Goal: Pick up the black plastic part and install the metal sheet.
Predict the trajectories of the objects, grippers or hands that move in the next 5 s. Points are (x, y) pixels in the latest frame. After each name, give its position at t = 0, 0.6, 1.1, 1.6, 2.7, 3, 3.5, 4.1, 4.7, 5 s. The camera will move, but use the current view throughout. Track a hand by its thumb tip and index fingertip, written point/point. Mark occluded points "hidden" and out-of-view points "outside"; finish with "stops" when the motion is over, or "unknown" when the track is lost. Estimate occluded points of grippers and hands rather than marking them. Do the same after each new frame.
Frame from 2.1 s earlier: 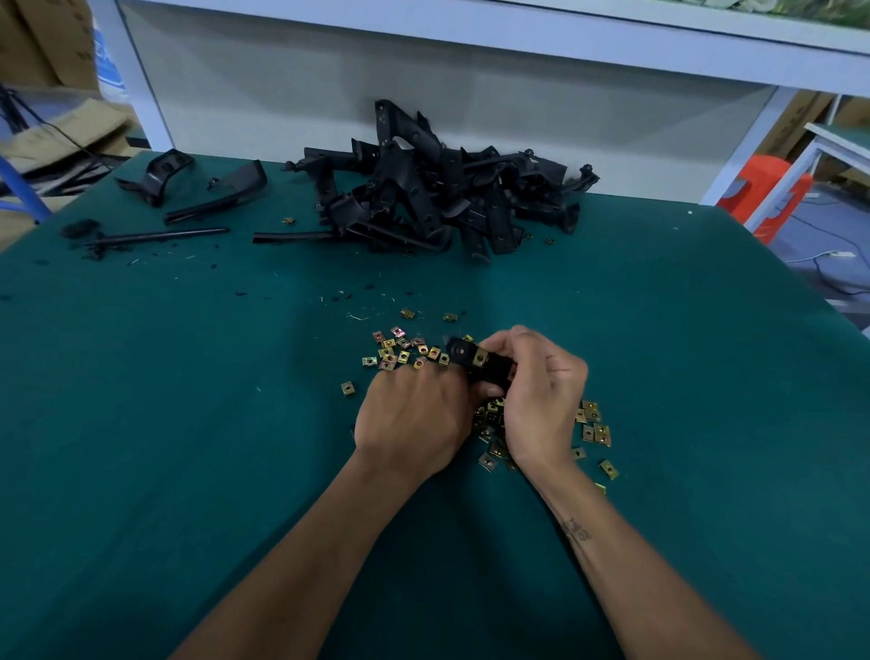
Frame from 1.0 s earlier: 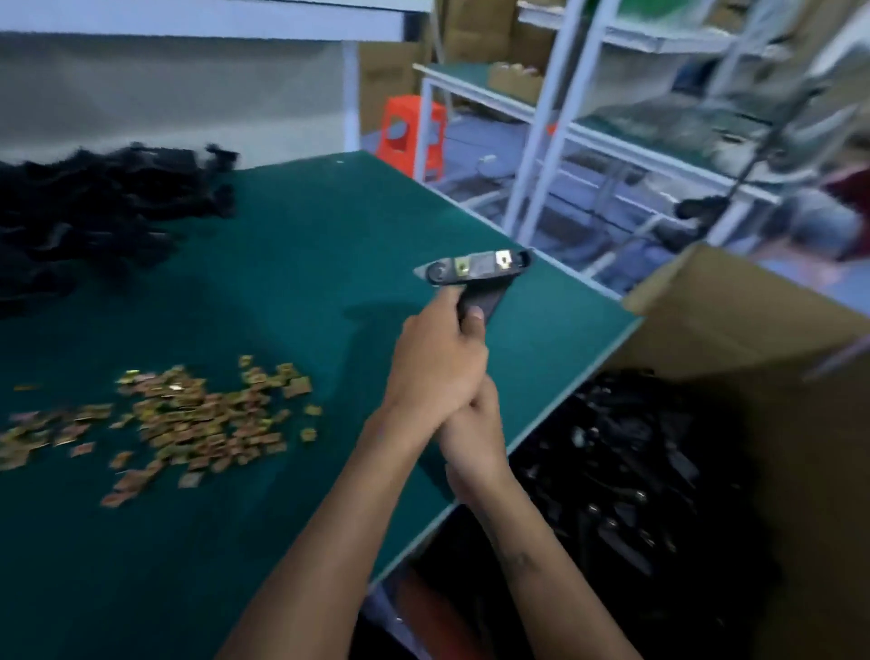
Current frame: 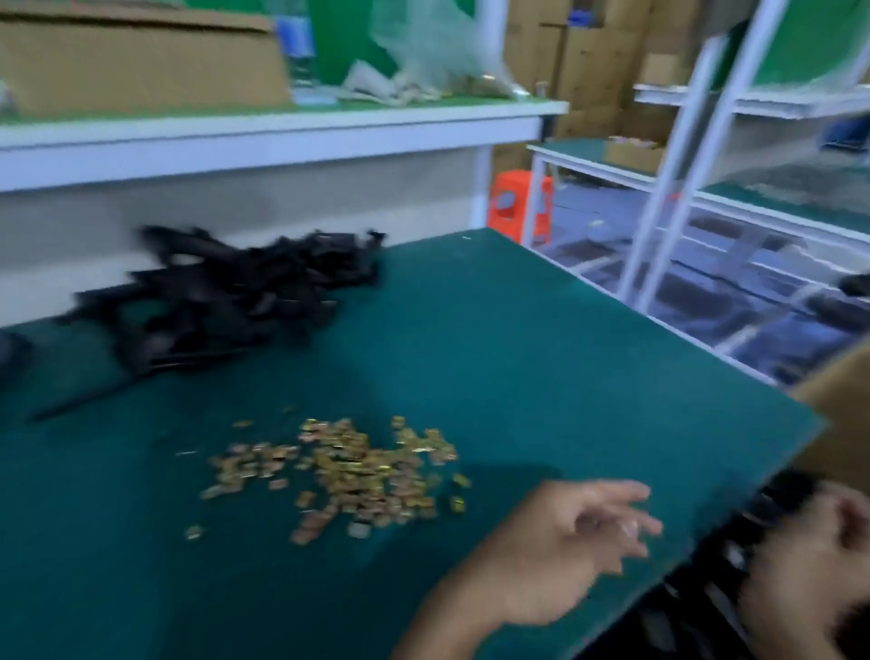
black plastic bracket: (286, 319) (286, 319) (276, 299) (273, 322) (189, 423) (237, 433) (268, 427) (274, 424) stops
small brass metal clip: hidden hidden hidden hidden hidden (393, 427) (327, 399) (324, 395) stops
left hand: (628, 522)/(645, 494) (267, 432)/(287, 419) (278, 436)/(298, 425) (248, 401)/(272, 382) (197, 422)/(218, 426) (237, 428)/(248, 444) (271, 430)/(277, 451) (276, 425)/(280, 444) stops
right hand: (779, 492)/(764, 476) (280, 347)/(266, 333) (291, 308)/(290, 310) (347, 339)/(334, 311) (417, 399)/(414, 393) (394, 417)/(388, 418) (324, 403)/(314, 400) (330, 389)/(321, 401) stops

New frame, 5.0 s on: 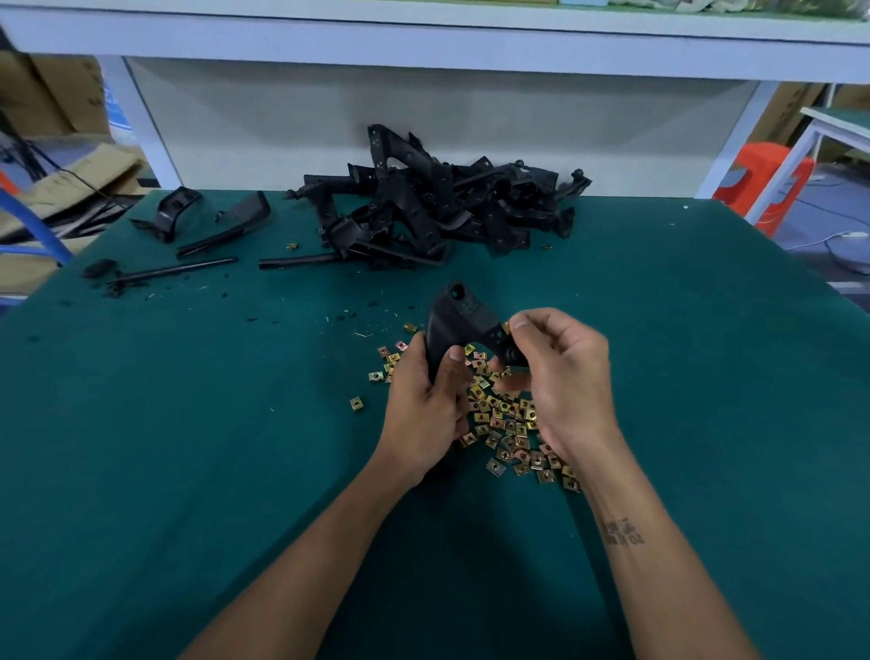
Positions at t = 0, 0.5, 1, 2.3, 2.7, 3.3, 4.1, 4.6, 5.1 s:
black plastic bracket: (447, 333) (452, 333) (447, 332) (441, 338) (449, 338) (448, 337) (441, 334) (435, 330) (374, 319)
small brass metal clip: (507, 327) (513, 324) (500, 333) (491, 341) (497, 339) (501, 340) (503, 343) (495, 333) (411, 293)
left hand: (458, 345)/(452, 364) (461, 342)/(457, 364) (458, 344)/(453, 361) (456, 344)/(458, 364) (458, 348)/(463, 368) (459, 346)/(464, 367) (461, 337)/(461, 358) (453, 335)/(453, 353) (386, 324)/(394, 347)
right hand: (513, 320)/(505, 329) (516, 318)/(508, 328) (507, 325)/(494, 334) (479, 337)/(505, 349) (482, 341)/(503, 343) (499, 354)/(500, 375) (505, 340)/(486, 351) (494, 334)/(481, 344) (520, 361)/(507, 348)

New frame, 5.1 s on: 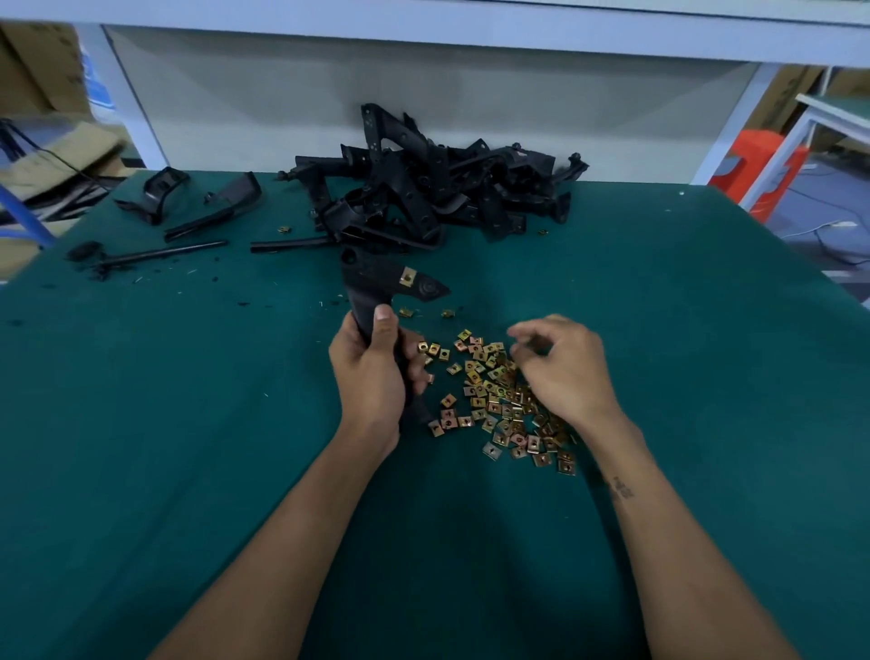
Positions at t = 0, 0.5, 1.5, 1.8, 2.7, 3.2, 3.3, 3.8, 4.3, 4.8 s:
black plastic bracket: (370, 302) (402, 307) (468, 324) (465, 323) (461, 318) (459, 317) (456, 316) (462, 318) (457, 319) (454, 319)
small brass metal clip: (408, 276) (448, 291) (527, 343) (523, 345) (520, 337) (516, 339) (517, 339) (522, 339) hidden hidden
small brass metal clip: hidden (493, 352) (512, 289) (511, 293) (505, 286) (505, 289) (498, 290) (514, 287) (505, 285) (500, 287)
left hand: (382, 308)/(391, 331) (415, 314)/(417, 339) (480, 331)/(477, 347) (477, 333)/(471, 347) (474, 328)/(467, 341) (472, 328)/(467, 341) (470, 327)/(465, 342) (476, 328)/(465, 344) (470, 327)/(464, 340) (469, 327)/(463, 340)
right hand: (516, 346)/(504, 333) (498, 349)/(491, 352) (518, 281)/(525, 273) (516, 284)/(524, 278) (514, 280)/(524, 272) (511, 285)/(524, 278) (507, 287)/(521, 280) (523, 277)/(532, 275) (505, 292)/(517, 280) (503, 294)/(513, 282)

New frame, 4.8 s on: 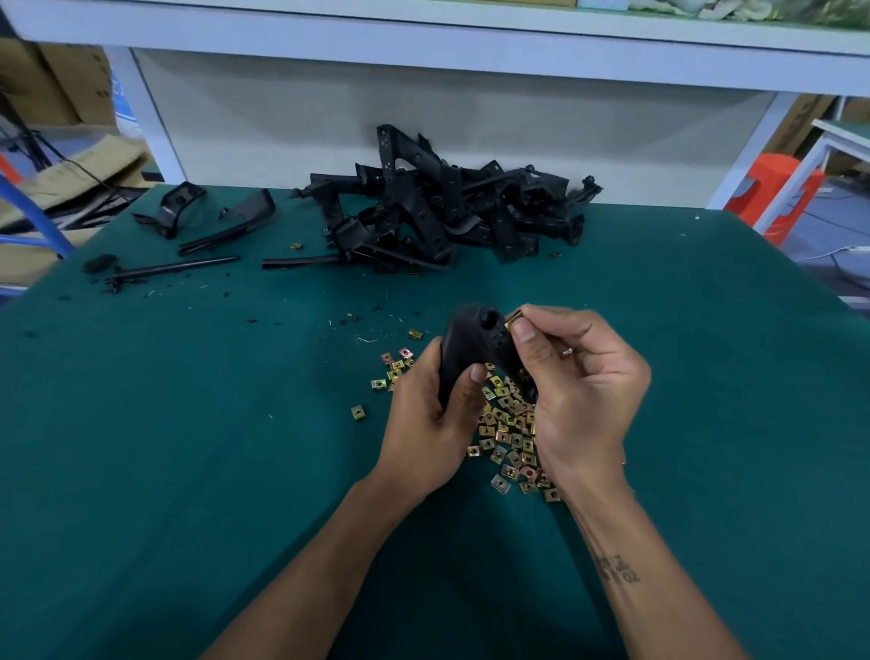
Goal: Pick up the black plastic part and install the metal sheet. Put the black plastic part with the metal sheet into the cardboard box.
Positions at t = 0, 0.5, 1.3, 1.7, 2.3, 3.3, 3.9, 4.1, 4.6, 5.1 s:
black plastic bracket: (465, 347) (463, 346) (443, 337) (382, 339) outside hidden hidden hidden hidden hidden
black plastic bracket: (506, 235) (506, 235) (506, 235) (506, 235) (506, 235) (506, 235) (506, 235) (501, 232) (536, 215) (412, 336)
small brass metal clip: hidden hidden (498, 345) (371, 287) outside hidden hidden hidden hidden hidden
small brass metal clip: (514, 318) (509, 314) (464, 314) (333, 287) outside hidden hidden hidden hidden hidden
left hand: (480, 356)/(473, 369) (478, 356)/(471, 371) (461, 346)/(460, 367) (368, 326)/(417, 335) outside (839, 570)/outside (483, 378)/(505, 382) (488, 383)/(512, 386) (490, 363)/(494, 353) (439, 339)/(443, 332)
right hand: (516, 325)/(527, 314) (516, 320)/(522, 315) (512, 319)/(474, 297) (417, 380)/(438, 417) outside outside (498, 259)/(489, 242) (503, 250)/(492, 238) (560, 305)/(541, 273) (499, 451)/(470, 458)

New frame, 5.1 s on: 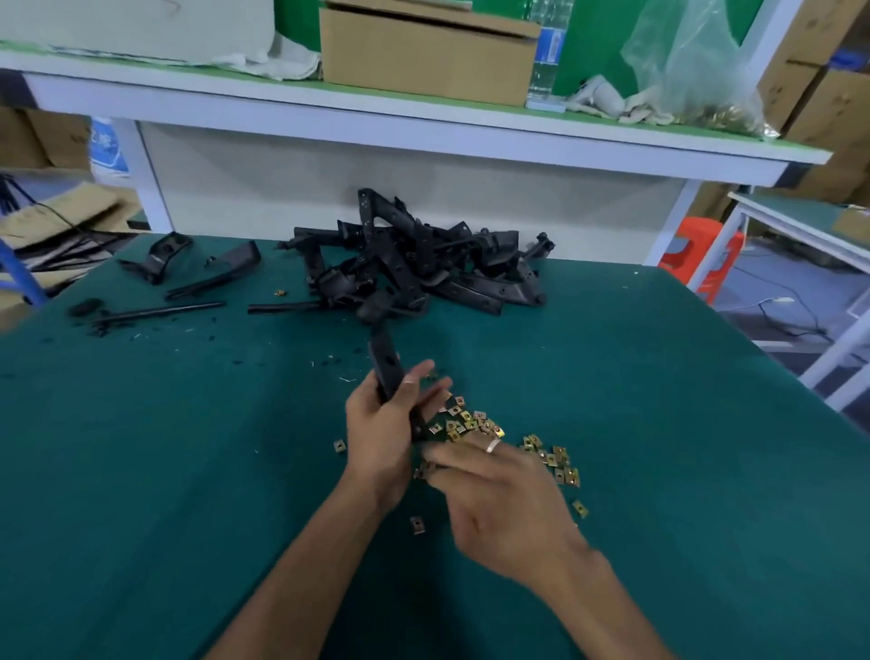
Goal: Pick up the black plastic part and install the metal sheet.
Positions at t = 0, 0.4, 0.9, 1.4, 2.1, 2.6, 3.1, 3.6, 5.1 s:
black plastic bracket: (391, 374) (388, 343) (406, 337) (418, 375) (442, 390) (454, 396) (467, 402) (467, 404) (433, 372)
small brass metal clip: hidden hidden hidden (465, 404) (500, 366) (520, 363) (507, 371) (505, 371) (434, 346)
left hand: (415, 376)/(419, 370) (400, 359)/(406, 350) (407, 360)/(422, 368) (420, 387)/(420, 392) (461, 400)/(412, 431) (450, 422)/(420, 427) (474, 419)/(424, 429) (474, 418)/(431, 428) (427, 378)/(400, 433)
right hand: (469, 473)/(443, 482) (524, 372)/(502, 368) (462, 400)/(454, 403) (464, 409)/(456, 395) (509, 367)/(492, 358) (522, 367)/(516, 353) (507, 355)/(508, 357) (501, 372)/(506, 361) (509, 369)/(493, 358)

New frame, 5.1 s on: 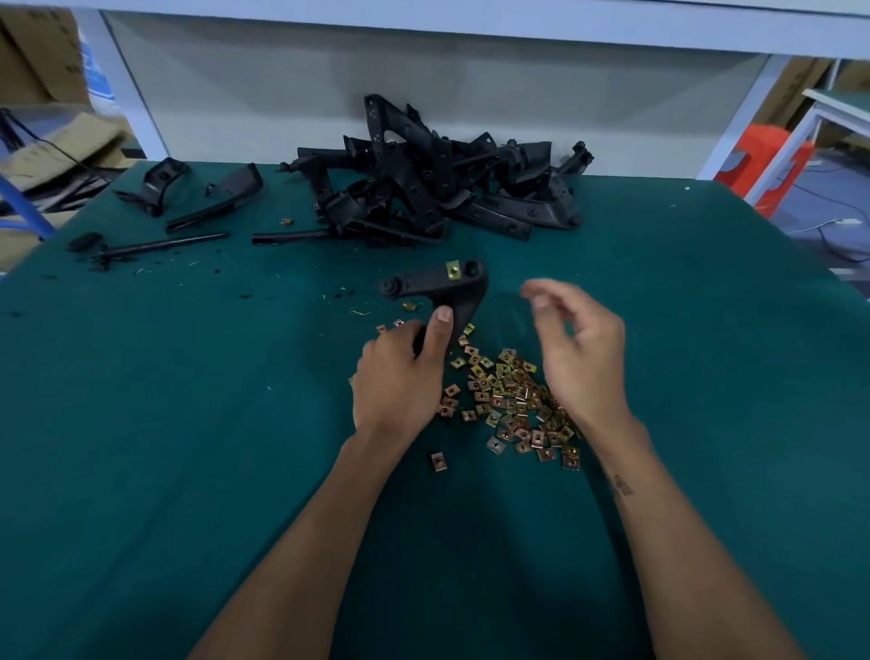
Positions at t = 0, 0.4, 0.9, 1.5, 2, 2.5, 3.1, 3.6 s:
black plastic bracket: (453, 301) (462, 302) (464, 307) (486, 325) (500, 343) stops
small brass metal clip: (454, 271) (468, 275) (475, 278) (511, 305) (539, 338) hidden hidden hidden
small brass metal clip: hidden (502, 357) (513, 336) (545, 300) (522, 303) (509, 308) (506, 307) (503, 314)
left hand: (446, 308)/(418, 368) (453, 312)/(420, 370) (457, 316)/(426, 371) (478, 333)/(442, 371) (498, 353)/(458, 374) (501, 355)/(460, 372) (496, 348)/(454, 376) (494, 348)/(453, 376)
right hand: (541, 296)/(522, 285) (513, 361)/(500, 355) (507, 338)/(508, 325) (549, 287)/(556, 282) (528, 299)/(529, 281) (513, 305)/(509, 294) (508, 308)/(514, 301) (508, 304)/(511, 307)

